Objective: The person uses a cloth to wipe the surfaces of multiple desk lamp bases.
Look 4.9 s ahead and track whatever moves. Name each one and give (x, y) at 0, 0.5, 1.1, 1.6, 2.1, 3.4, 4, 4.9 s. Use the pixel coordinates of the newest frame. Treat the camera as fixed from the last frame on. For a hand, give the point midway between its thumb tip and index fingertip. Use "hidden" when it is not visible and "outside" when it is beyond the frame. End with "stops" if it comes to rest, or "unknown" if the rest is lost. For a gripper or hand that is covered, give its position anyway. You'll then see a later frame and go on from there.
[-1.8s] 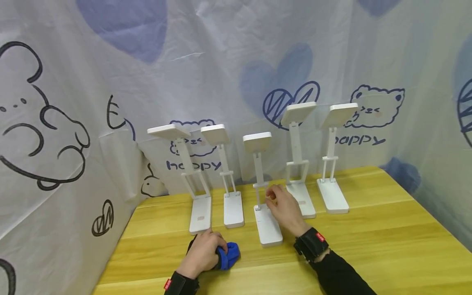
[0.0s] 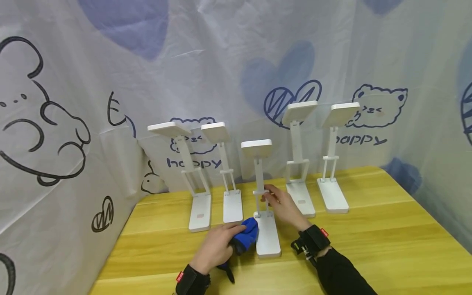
blue and black cloth: (246, 235) (260, 229) (267, 230) (268, 232) (267, 247) (269, 229) (268, 249) (265, 226)
left hand: (236, 228) (251, 222) (259, 224) (261, 225) (258, 237) (261, 222) (259, 239) (254, 220)

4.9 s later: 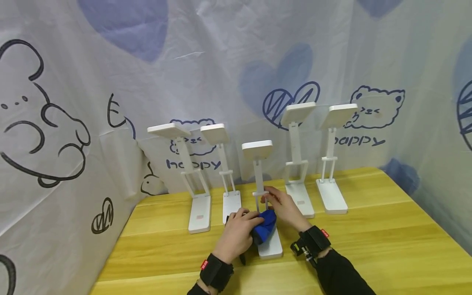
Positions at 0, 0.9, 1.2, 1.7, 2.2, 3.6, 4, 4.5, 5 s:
blue and black cloth: (264, 227) (269, 244) (266, 252) (259, 243) (265, 228) (270, 252) (259, 245) (265, 228) (267, 228)
left hand: (254, 220) (261, 235) (257, 241) (250, 234) (255, 222) (261, 243) (251, 237) (255, 221) (257, 220)

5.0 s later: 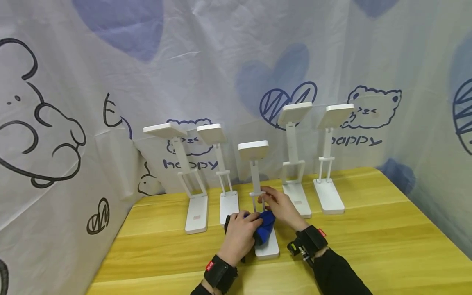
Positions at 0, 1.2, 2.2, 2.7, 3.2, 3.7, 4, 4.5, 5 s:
blue and black cloth: (264, 228) (266, 247) (256, 235) (264, 228) (265, 236) (264, 249) (260, 253) (253, 255) (245, 252)
left hand: (254, 221) (258, 238) (247, 226) (253, 220) (256, 227) (256, 239) (253, 242) (243, 245) (235, 242)

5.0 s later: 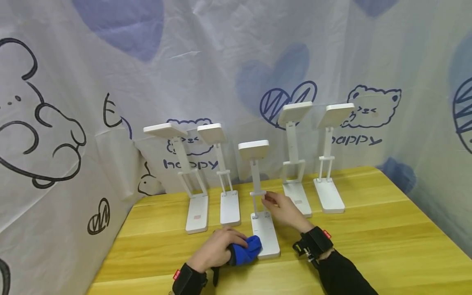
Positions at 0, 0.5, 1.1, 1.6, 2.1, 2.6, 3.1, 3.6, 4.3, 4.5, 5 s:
blue and black cloth: (246, 252) (238, 244) stops
slim white folding desk lamp: (257, 194) (258, 194) (257, 194) (258, 194) (256, 189) (255, 184) (253, 179) (251, 172) stops
left hand: (236, 241) (230, 234) (226, 231) (225, 235) stops
right hand: (259, 194) (261, 212) (253, 234) (254, 239) (253, 233) (251, 226) (249, 219) (246, 211) (248, 203) (257, 193) (289, 171)

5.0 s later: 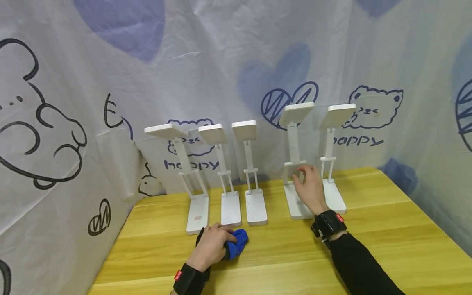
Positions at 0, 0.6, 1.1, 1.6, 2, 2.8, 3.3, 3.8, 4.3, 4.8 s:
blue and black cloth: (235, 245) (235, 245) (235, 245) (236, 245) (235, 245) (236, 245) (238, 244) (249, 241) (266, 238) (276, 237)
wide white folding desk lamp: (295, 163) (295, 163) (292, 166) (292, 171) (290, 176) (289, 182) (288, 183) (287, 183) (287, 185) (287, 191)
left hand: (228, 237) (229, 236) (229, 236) (229, 236) (229, 237) (229, 237) (232, 235) (241, 230) (257, 228) (266, 227)
right hand: (290, 172) (292, 167) (294, 163) (293, 168) (293, 173) (292, 180) (291, 181) (291, 183) (289, 190) (290, 199)

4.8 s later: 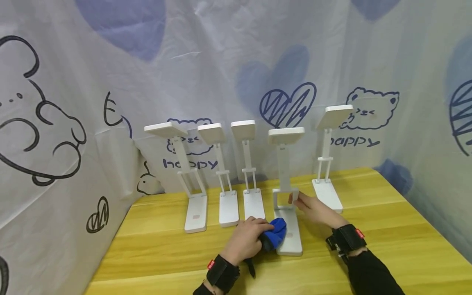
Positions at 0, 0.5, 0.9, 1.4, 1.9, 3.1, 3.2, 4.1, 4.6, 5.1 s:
blue and black cloth: (274, 235) (284, 226) (292, 224) (291, 227) (288, 240) (290, 224) (291, 224) (283, 245) (284, 226) (292, 229)
left hand: (263, 226) (275, 219) (283, 219) (287, 218) (284, 232) (284, 218) (284, 218) (278, 236) (280, 219) (287, 223)

